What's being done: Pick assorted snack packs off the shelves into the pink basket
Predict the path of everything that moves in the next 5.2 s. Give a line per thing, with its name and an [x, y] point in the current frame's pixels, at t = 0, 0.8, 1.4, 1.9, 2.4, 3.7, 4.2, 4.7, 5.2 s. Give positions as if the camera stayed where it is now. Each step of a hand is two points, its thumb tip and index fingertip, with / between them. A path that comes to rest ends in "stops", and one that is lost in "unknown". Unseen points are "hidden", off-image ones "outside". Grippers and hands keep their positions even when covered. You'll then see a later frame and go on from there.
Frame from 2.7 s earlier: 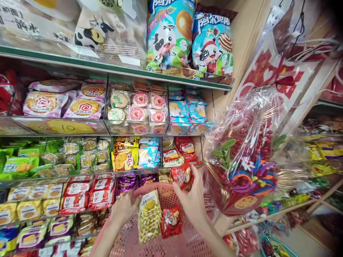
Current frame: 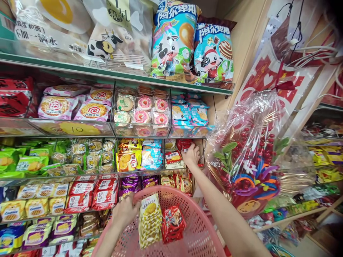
red and white snack pack: hidden hidden hidden hidden hidden [184, 147] [185, 148] [176, 148] [174, 147]
right hand: [183, 150]/[191, 145] [183, 150]/[192, 141] [182, 149]/[190, 141] [173, 147]/[182, 142] [172, 144]/[179, 143] [191, 150]/[188, 147] [185, 147]/[188, 146] [177, 143]/[181, 143] [174, 142]/[175, 144]

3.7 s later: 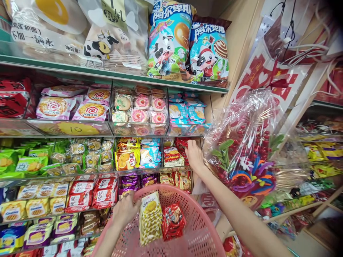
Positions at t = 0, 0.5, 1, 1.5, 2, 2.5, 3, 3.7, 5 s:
pink plastic basket: [160, 233] [159, 233] [159, 234] [157, 234] [157, 231] [159, 232] [157, 234] [153, 229] [154, 231]
red and white snack pack: [182, 146] [183, 146] [174, 146] [172, 146] [170, 147] stops
left hand: [138, 199]/[135, 196] [138, 199]/[134, 195] [136, 201]/[133, 194] [134, 202]/[131, 195] [134, 201]/[130, 196] [138, 200]/[134, 195] [135, 200]/[132, 194] [130, 201]/[126, 196] [132, 200]/[129, 195]
right hand: [188, 148]/[186, 145] [183, 145]/[186, 144] [175, 141]/[179, 141] [172, 141]/[174, 142] [172, 140]/[173, 143] [193, 152]/[189, 147] [190, 151]/[187, 146] unknown

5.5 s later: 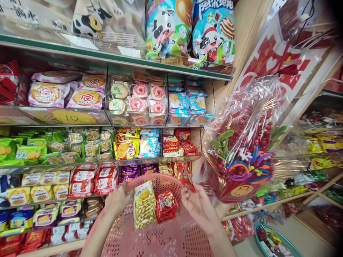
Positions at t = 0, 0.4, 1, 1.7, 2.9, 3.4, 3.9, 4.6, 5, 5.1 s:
pink plastic basket: [150, 226] [153, 231] [158, 238] outside outside outside outside outside [133, 244] [132, 241]
red snack pack: [187, 183] [173, 202] [174, 206] [187, 240] hidden hidden hidden hidden hidden hidden
left hand: [132, 188]/[128, 184] [135, 190]/[131, 184] [140, 190]/[137, 188] [145, 218]/[144, 217] outside outside outside [122, 231]/[120, 222] [113, 215]/[112, 209] [112, 211]/[110, 204]
right hand: [192, 182]/[190, 182] [182, 200]/[183, 196] [183, 206]/[181, 195] outside/[186, 229] outside outside outside outside/[163, 239] [165, 230]/[149, 219] [163, 226]/[146, 216]

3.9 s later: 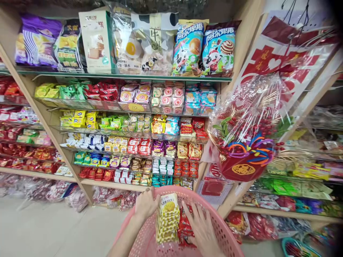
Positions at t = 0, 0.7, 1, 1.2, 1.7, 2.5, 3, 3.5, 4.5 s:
pink plastic basket: [177, 233] [165, 187] [159, 174] [158, 173] [163, 169] [167, 168] [168, 169] [168, 169] [169, 173]
red snack pack: hidden hidden hidden hidden hidden [193, 122] [193, 122] [195, 122] [183, 156]
left hand: [156, 194]/[154, 192] [154, 164]/[153, 163] [150, 159]/[148, 158] [149, 157]/[147, 156] [153, 152]/[150, 152] [156, 151]/[152, 151] [157, 151]/[153, 152] [158, 151]/[153, 152] [160, 151]/[156, 152]
right hand: [194, 235]/[183, 205] [183, 190]/[174, 174] [177, 176]/[168, 167] [176, 174]/[166, 166] [187, 137]/[186, 132] [198, 123]/[196, 120] [197, 122]/[196, 121] [199, 123]/[199, 123] [182, 157]/[182, 152]

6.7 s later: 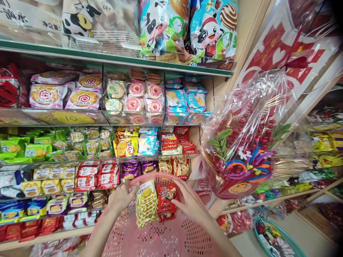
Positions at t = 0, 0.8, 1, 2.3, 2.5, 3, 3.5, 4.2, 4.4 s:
pink plastic basket: [154, 225] [159, 232] [158, 234] outside outside [115, 254] [117, 249] [118, 252] [120, 252]
red snack pack: [168, 193] [174, 199] [175, 200] hidden hidden hidden hidden hidden hidden
left hand: [138, 184]/[132, 184] [145, 186]/[137, 185] [143, 188]/[135, 186] [98, 202]/[92, 215] [102, 204]/[96, 214] [102, 198]/[93, 211] [108, 194]/[101, 201] [110, 195]/[104, 204] [110, 196]/[104, 204]
right hand: [174, 200]/[173, 182] [179, 223]/[173, 214] [180, 221]/[176, 215] outside outside unknown

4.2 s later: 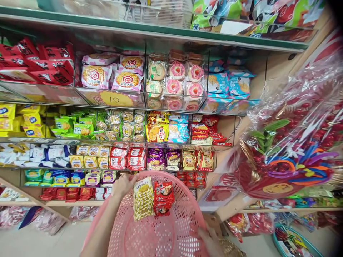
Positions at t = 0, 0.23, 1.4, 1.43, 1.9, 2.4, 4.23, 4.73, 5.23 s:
pink plastic basket: [149, 224] [151, 224] [154, 221] [154, 221] [154, 222] [154, 226] [155, 223] [154, 222] [156, 226]
purple and gold snack pack: [173, 158] [173, 158] [172, 160] [172, 160] [172, 163] [146, 209] [133, 229] [132, 229] [133, 234]
right hand: [197, 225]/[194, 219] [198, 212]/[196, 205] [176, 161]/[169, 156] [175, 161]/[170, 157] [176, 165]/[174, 162] [151, 207]/[153, 204] [138, 232]/[142, 218] [136, 232]/[145, 215] [162, 167]/[158, 164]

